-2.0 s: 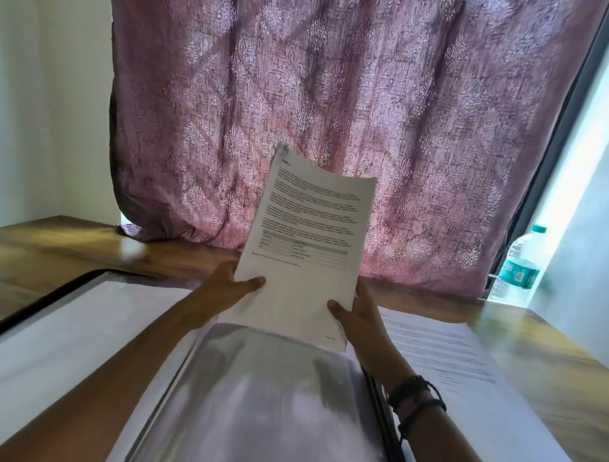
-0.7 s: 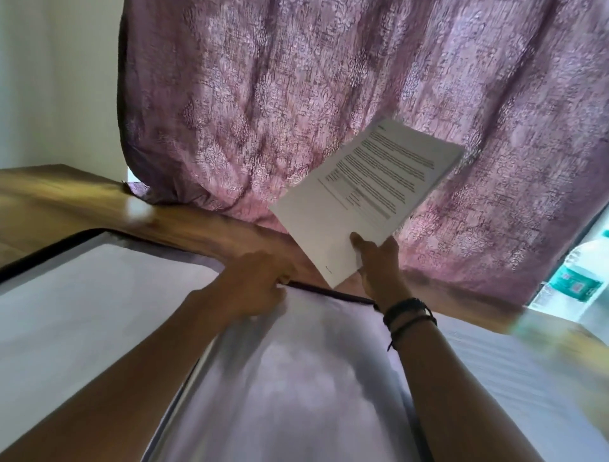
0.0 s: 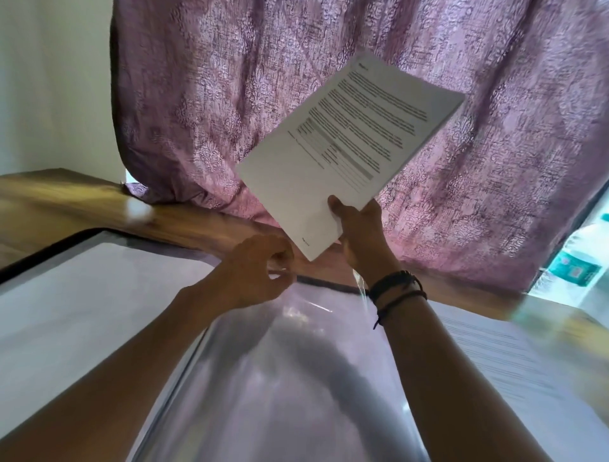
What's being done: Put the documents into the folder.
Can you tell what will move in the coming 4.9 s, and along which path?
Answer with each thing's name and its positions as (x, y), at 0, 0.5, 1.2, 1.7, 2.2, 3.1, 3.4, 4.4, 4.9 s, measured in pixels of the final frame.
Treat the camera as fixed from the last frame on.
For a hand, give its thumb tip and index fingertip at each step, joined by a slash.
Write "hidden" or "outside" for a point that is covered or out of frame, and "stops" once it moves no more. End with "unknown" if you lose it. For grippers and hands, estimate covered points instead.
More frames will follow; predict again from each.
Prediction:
stapled white printed document: (343, 150) (314, 206) (334, 207) (315, 262) (320, 283) (307, 315) (306, 319) (279, 414) (279, 414)
left hand: (294, 272)/(286, 268) (296, 270)/(289, 263) (268, 262)/(255, 269) (296, 279)/(285, 281) (294, 278)/(287, 276) (296, 279)/(289, 274) (296, 280)/(287, 277) (294, 277)/(290, 276) (288, 271)/(277, 262)
right hand: (330, 203)/(335, 189) (335, 249)/(332, 231) (349, 260)/(346, 237) (340, 253)/(333, 254) (340, 260)/(333, 257) (337, 270)/(328, 263) (338, 274)/(342, 250) (329, 254)/(337, 273) (377, 266)/(351, 306)

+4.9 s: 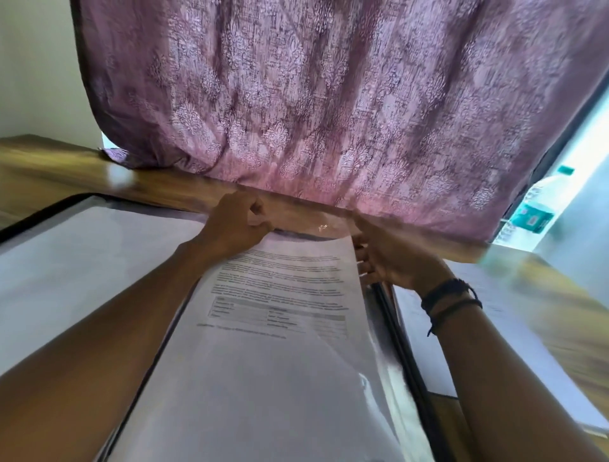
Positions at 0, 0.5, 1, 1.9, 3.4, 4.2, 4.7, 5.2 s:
stapled white printed document: (271, 333) (284, 346) (107, 252) (96, 257) stops
stapled white printed document: (500, 338) (500, 338) (500, 338) (500, 338) (360, 257) (338, 185) (361, 137) (339, 170)
left hand: (274, 224)/(263, 216) (369, 222)/(334, 223) (132, 116)/(127, 116) (249, 220)/(235, 214) (360, 229)/(355, 224) (291, 188)/(295, 172) (282, 177)/(287, 153) (285, 197)/(285, 176)
right hand: (353, 213)/(331, 252) (385, 203)/(320, 234) (311, 234)/(291, 246) (300, 270)/(294, 250) (354, 202)/(339, 199) (374, 225)/(374, 212) (370, 215)/(388, 195) (355, 235)/(354, 213)

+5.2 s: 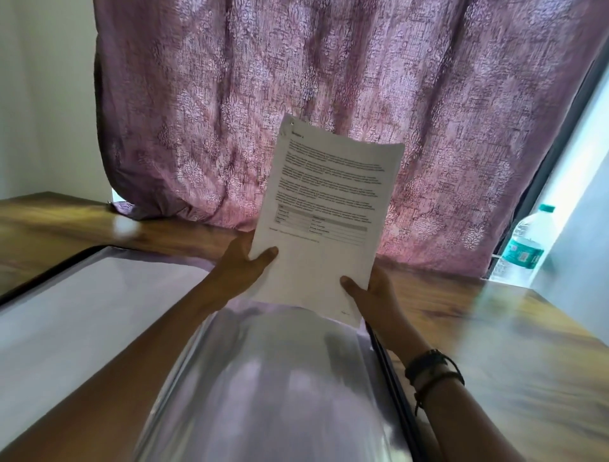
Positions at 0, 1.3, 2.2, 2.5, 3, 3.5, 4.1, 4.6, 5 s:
stapled white printed document: (322, 224) (342, 191) (298, 159) (280, 193) (312, 230) (314, 222) (298, 261) (300, 279) (298, 290)
left hand: (276, 246)/(276, 227) (262, 281)/(267, 264) (288, 271)/(290, 266) (284, 262)/(292, 252) (262, 271)/(270, 269) (252, 258)/(256, 269) (266, 268)/(258, 270) (269, 273)/(264, 275) (268, 268)/(263, 270)
right hand: (345, 280)/(343, 259) (335, 229)/(340, 219) (306, 206)/(308, 191) (304, 226)/(302, 212) (327, 258)/(325, 242) (329, 256)/(327, 240) (317, 271)/(310, 259) (317, 266)/(313, 260) (323, 261)/(318, 259)

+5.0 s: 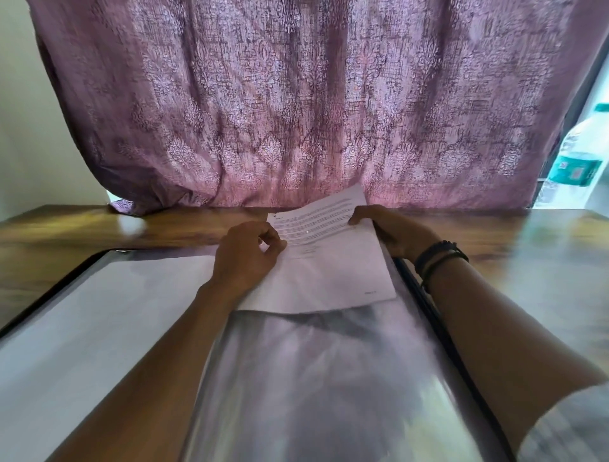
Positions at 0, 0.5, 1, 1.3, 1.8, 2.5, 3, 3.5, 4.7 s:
stapled white printed document: (322, 259) (317, 276) (317, 284) (315, 290) (314, 326) (325, 397) (325, 397) (325, 397) hidden
dark zippered folder with clear sleeves: (214, 352) (214, 352) (214, 352) (214, 352) (214, 352) (214, 352) (214, 352) (230, 360) (352, 373)
left hand: (284, 241)/(279, 243) (284, 242)/(279, 244) (286, 242)/(280, 243) (286, 242)/(280, 243) (285, 242)/(281, 244) (288, 252)/(280, 247) (265, 299)/(254, 286) (31, 332)/outside (259, 279)/(258, 279)
right hand: (344, 221)/(337, 221) (344, 223)/(337, 228) (345, 232)/(334, 226) (343, 227)/(340, 218) (343, 233)/(332, 235) (342, 242)/(349, 236) (363, 380)/(357, 315) (263, 451)/(262, 351) (475, 369)/(447, 351)

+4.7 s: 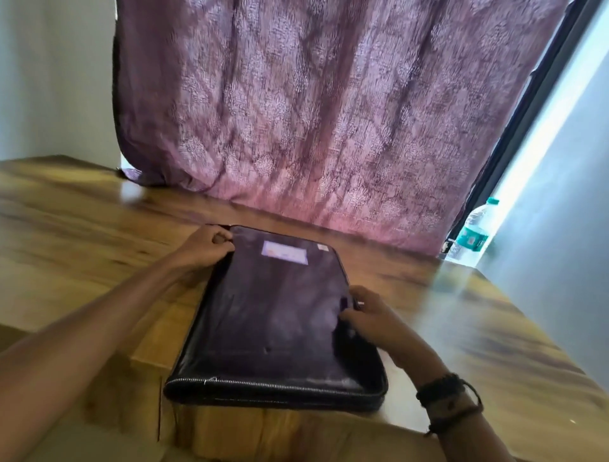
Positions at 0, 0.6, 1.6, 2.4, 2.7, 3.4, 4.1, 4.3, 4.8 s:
dark zippered folder with clear sleeves: (278, 314) (281, 320) (276, 304) (273, 310) (273, 309) (276, 310) (272, 310) (268, 309) (265, 314)
left hand: (234, 247)/(233, 248) (235, 223)/(224, 239) (216, 221)/(226, 217) (225, 220)/(222, 217) (215, 222)/(215, 216) (214, 216)/(201, 209) (305, 235)/(280, 233) (304, 235)/(286, 241) (296, 232)/(277, 237)
right hand: (343, 314)/(333, 303) (254, 250)/(264, 243) (232, 220)/(232, 220) (233, 219)/(239, 225) (239, 222)/(248, 224) (314, 236)/(312, 243) (310, 247)/(307, 243) (311, 246)/(308, 244) (320, 252)/(315, 252)

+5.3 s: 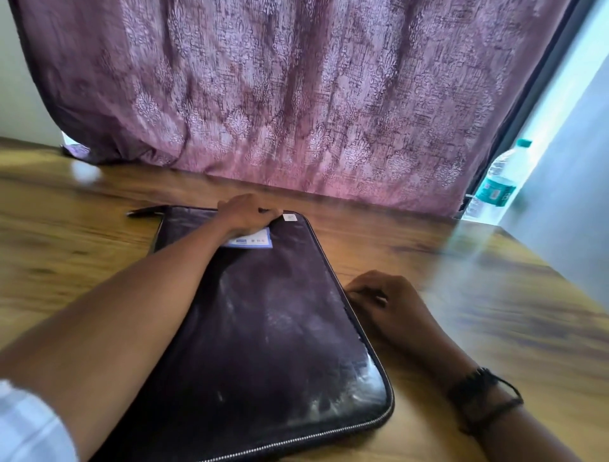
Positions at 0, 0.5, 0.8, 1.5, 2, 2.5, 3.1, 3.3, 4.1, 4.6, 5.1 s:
dark zippered folder with clear sleeves: (262, 319) (253, 317) (245, 312) (241, 316) (250, 319) (249, 314) (247, 313) (244, 314) (242, 316) (258, 318) (254, 324)
left hand: (281, 208)/(265, 210) (317, 252)/(328, 236) (357, 299)/(349, 304) (358, 294)/(346, 307) (421, 335)/(359, 334) (426, 365)/(374, 355) (363, 402)/(392, 342) (353, 402)/(389, 350) (408, 379)/(373, 372) (294, 411)/(274, 429) (152, 448)/outside
right hand: (350, 297)/(339, 296) (359, 312)/(350, 310) (356, 317)/(353, 317) (400, 411)/(393, 403) (400, 396)/(391, 394) (399, 389)/(393, 385) (388, 388)/(383, 387) (383, 404)/(377, 398) (346, 317)/(374, 346) (355, 309)/(378, 342) (356, 321)/(364, 322)

